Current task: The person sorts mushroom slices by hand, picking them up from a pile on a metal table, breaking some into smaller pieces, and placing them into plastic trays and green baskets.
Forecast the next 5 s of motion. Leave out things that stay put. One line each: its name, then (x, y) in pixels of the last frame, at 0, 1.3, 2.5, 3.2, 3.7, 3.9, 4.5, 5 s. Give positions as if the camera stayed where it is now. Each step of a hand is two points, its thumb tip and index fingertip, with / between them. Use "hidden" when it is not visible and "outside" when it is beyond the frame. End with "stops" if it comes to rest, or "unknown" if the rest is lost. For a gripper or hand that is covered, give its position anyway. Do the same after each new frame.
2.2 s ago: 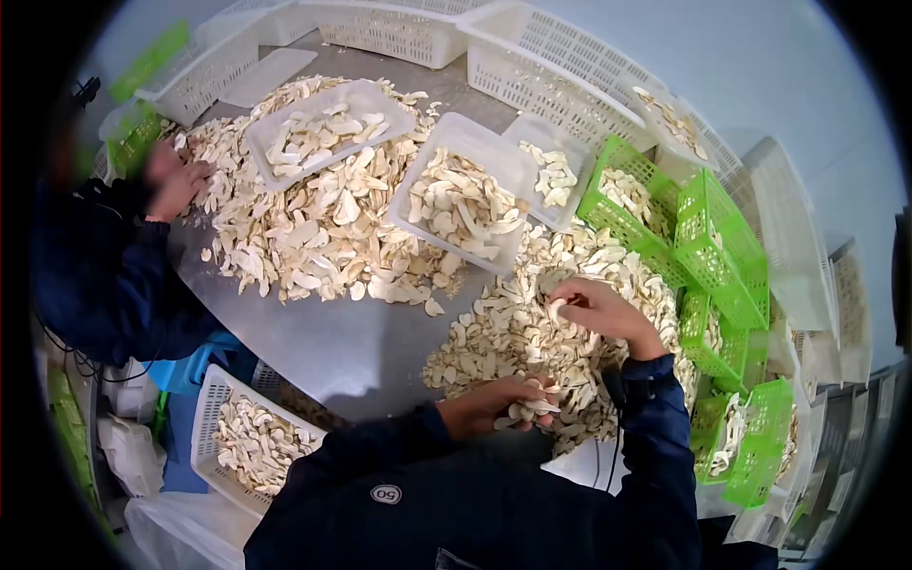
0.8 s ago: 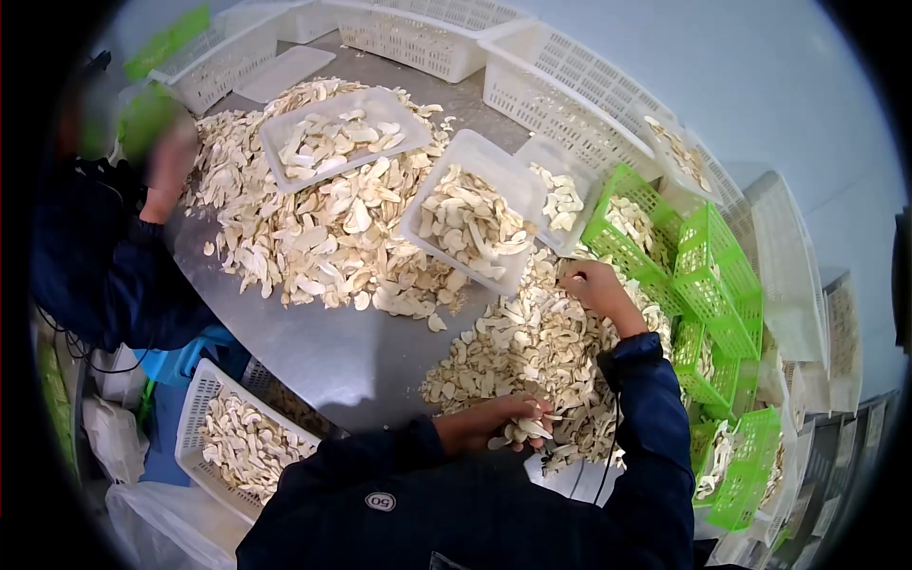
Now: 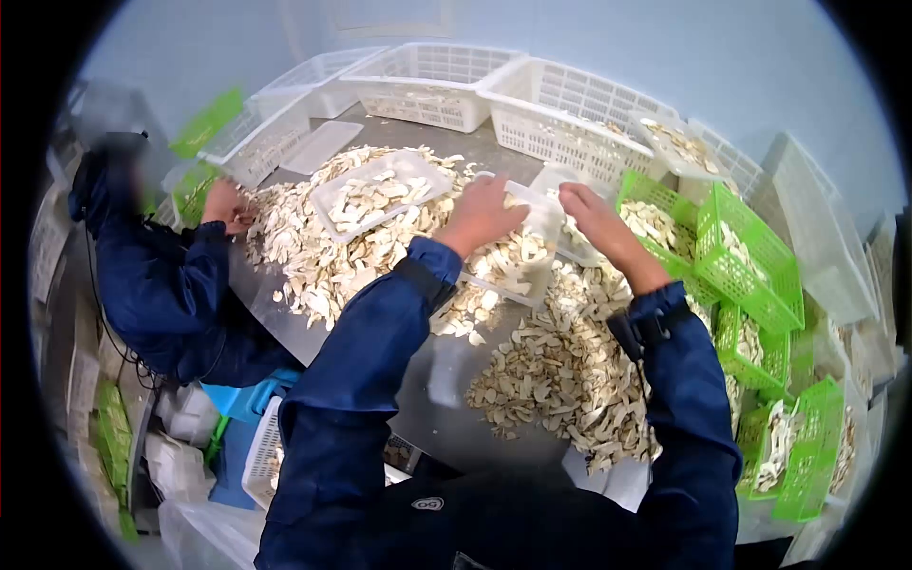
small bunch of mushroom slices: hidden hidden hidden (593, 373) (609, 410) (622, 405) (617, 416) (610, 421)
left hand: (522, 206)/(504, 178) (604, 381)/(617, 363) (601, 391)/(615, 384) (588, 382)/(593, 358) (582, 384)/(588, 370) (571, 342)/(585, 329) (589, 352)/(591, 338) (598, 372)/(601, 362)
right hand: (563, 198)/(561, 192) (607, 431)/(595, 424) (604, 430)/(592, 422) (603, 427)/(593, 416) (610, 417)/(604, 403) (625, 416)/(623, 396) (610, 423)/(603, 404) (621, 411)/(616, 409)

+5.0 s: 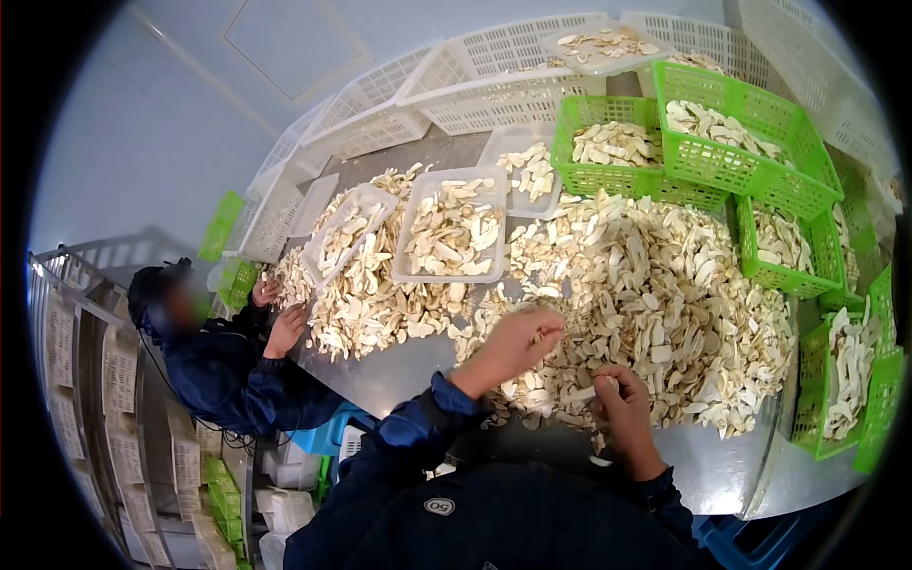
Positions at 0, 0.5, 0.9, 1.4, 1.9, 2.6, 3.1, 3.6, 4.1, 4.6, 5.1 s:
small bunch of mushroom slices: (586, 393) (612, 411) hidden hidden hidden hidden (580, 389) (576, 391) (576, 392) (590, 374) hidden
left hand: (557, 338)/(561, 326) (547, 323)/(556, 309) (557, 321)/(562, 313) (561, 322)/(568, 312) (495, 332)/(493, 320) (513, 378)/(520, 367) (504, 316)/(512, 300) (510, 370)/(521, 362) (457, 350)/(465, 345) (547, 390)/(557, 367) (510, 378)/(514, 370)
right hand: (597, 380)/(593, 377) (604, 383)/(600, 357) (631, 378)/(621, 365) (603, 464)/(600, 457) (550, 398)/(542, 388) (539, 411)/(532, 389) (560, 386)/(548, 378) (555, 389)/(544, 384) (554, 390)/(544, 385) (594, 360)/(576, 354) (618, 354)/(609, 352)

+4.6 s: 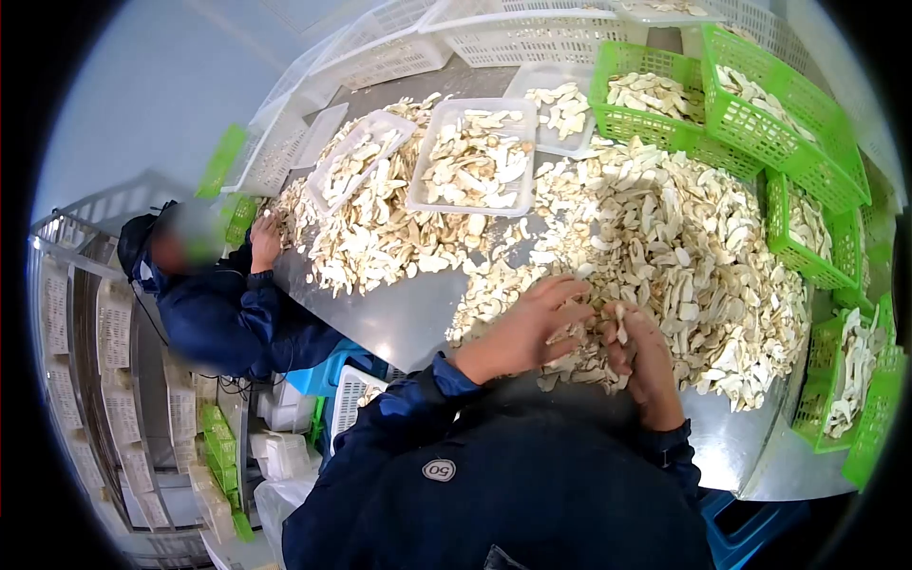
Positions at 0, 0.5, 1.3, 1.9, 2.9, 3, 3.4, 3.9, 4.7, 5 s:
small bunch of mushroom slices: (621, 325) hidden hidden (694, 338) (716, 347) (715, 348) (713, 345) (718, 332) (695, 363) hidden
left hand: (577, 337)/(590, 313) (534, 322)/(539, 313) (596, 322)/(605, 306) (638, 267)/(647, 250) (669, 306)/(685, 293) (672, 307)/(687, 294) (675, 303)/(687, 291) (677, 295)/(683, 283) (668, 302)/(681, 299) (669, 301)/(684, 269)
right hand: (628, 310)/(608, 302) (653, 307)/(643, 303) (643, 308)/(614, 310) (717, 299)/(711, 293) (742, 305)/(732, 294) (741, 307)/(731, 294) (736, 303)/(727, 294) (702, 307)/(696, 311) (704, 304)/(693, 307) (689, 310)/(684, 314)

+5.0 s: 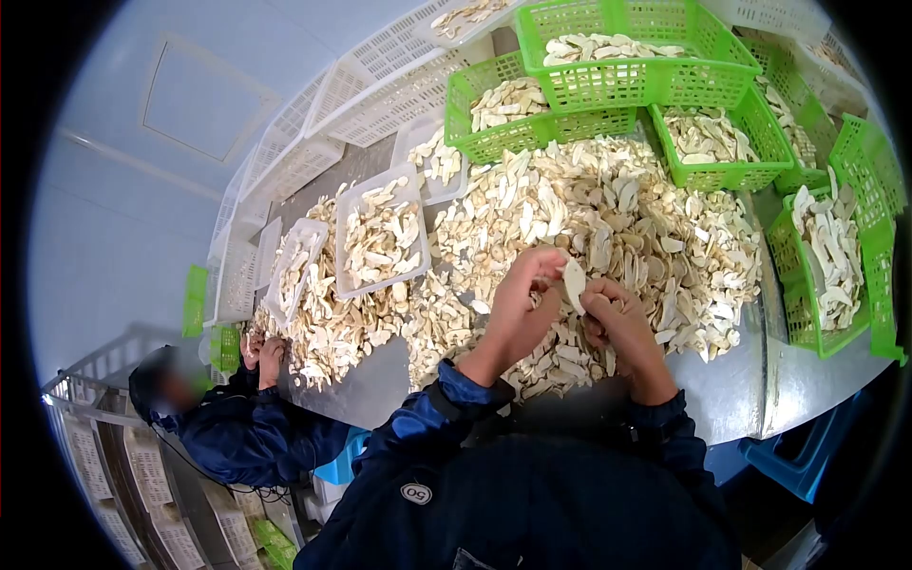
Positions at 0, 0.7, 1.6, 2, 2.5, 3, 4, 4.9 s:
small bunch of mushroom slices: hidden hidden hidden (603, 333) (621, 328) (609, 314) (695, 302) (702, 301)
left hand: (560, 294)/(561, 258) (570, 301)/(570, 279) (568, 300)/(566, 284) (532, 242)/(532, 238) (552, 274)/(565, 259) (552, 288)/(552, 276) (619, 310)/(608, 299) (629, 345)/(641, 324)
right hand: (584, 293)/(582, 299) (579, 303)/(584, 304) (580, 297)/(573, 291) (592, 288)/(583, 282) (617, 281)/(607, 269) (603, 277)/(594, 267) (712, 263)/(706, 238) (723, 263)/(716, 246)

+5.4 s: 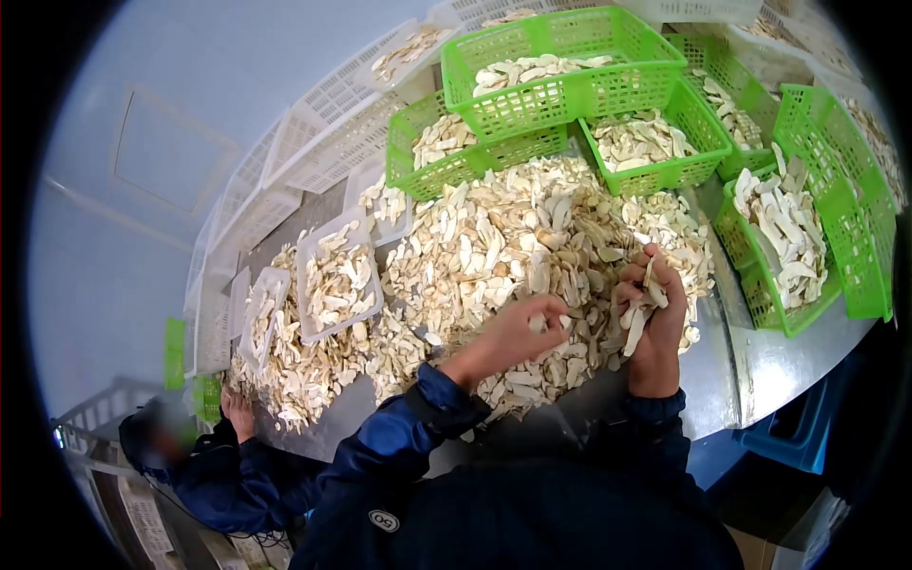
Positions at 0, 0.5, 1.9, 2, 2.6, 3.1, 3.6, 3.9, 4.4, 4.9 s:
bunch of white mushroom slices: (537, 323) (525, 325) (534, 154) (546, 126) (543, 215) (537, 280) (546, 271) (552, 265) (532, 273) (488, 283)
small white mushroom slice: (564, 322) (559, 325) (578, 164) hidden hidden hidden hidden hidden hidden hidden
left hand: (562, 331)/(563, 320) (554, 335)/(553, 315) (572, 173)/(565, 158) (589, 131)/(584, 118) (564, 319)/(574, 303) (560, 279)/(562, 259) (602, 285)/(608, 265) (575, 270)/(579, 244) (547, 280)/(537, 254) (511, 283)/(508, 276)
right hand: (658, 265)/(650, 247) (659, 265)/(649, 247) (647, 265)/(640, 251) (652, 264)/(645, 252) (662, 254)/(652, 250) (665, 254)/(655, 251) (668, 254)/(659, 249) (671, 257)/(660, 252) (656, 255)/(644, 252) (642, 259)/(630, 254)

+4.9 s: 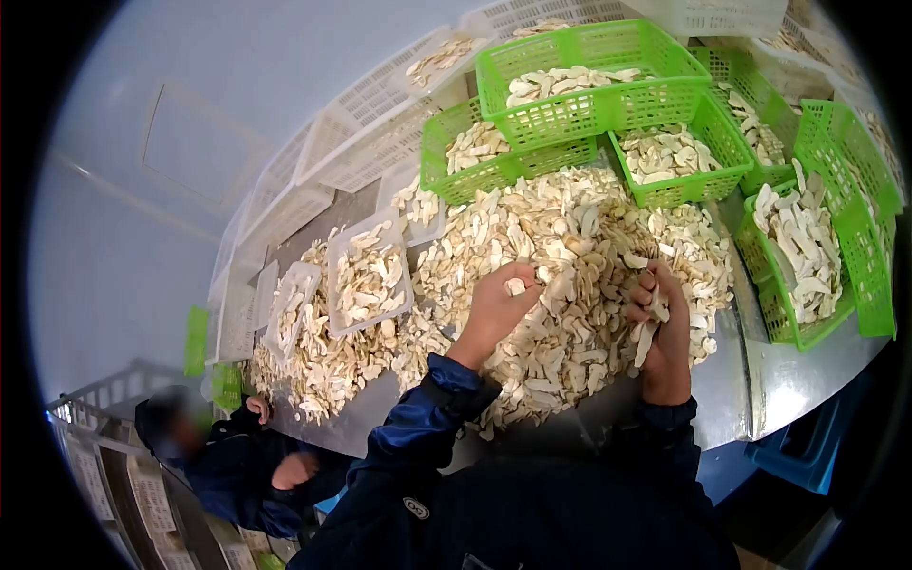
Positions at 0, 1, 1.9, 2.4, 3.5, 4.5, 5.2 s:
small bunch of mushroom slices: (650, 321) hidden hidden hidden (701, 320) hidden hidden
bunch of white mushroom slices: (517, 286) (524, 312) (530, 318) (512, 322) (475, 374) (403, 360) hidden
left hand: (539, 288)/(536, 281) (485, 273)/(534, 281) (516, 290)/(535, 292) (494, 292)/(512, 296) (469, 334)/(485, 334) (384, 344)/(396, 329) (433, 455)/(445, 463)
right hand: (664, 269)/(653, 265) (538, 336)/(536, 336) (550, 326)/(553, 325) (531, 344)/(529, 348) (738, 244)/(724, 241) (399, 369)/(381, 354) (509, 434)/(516, 431)

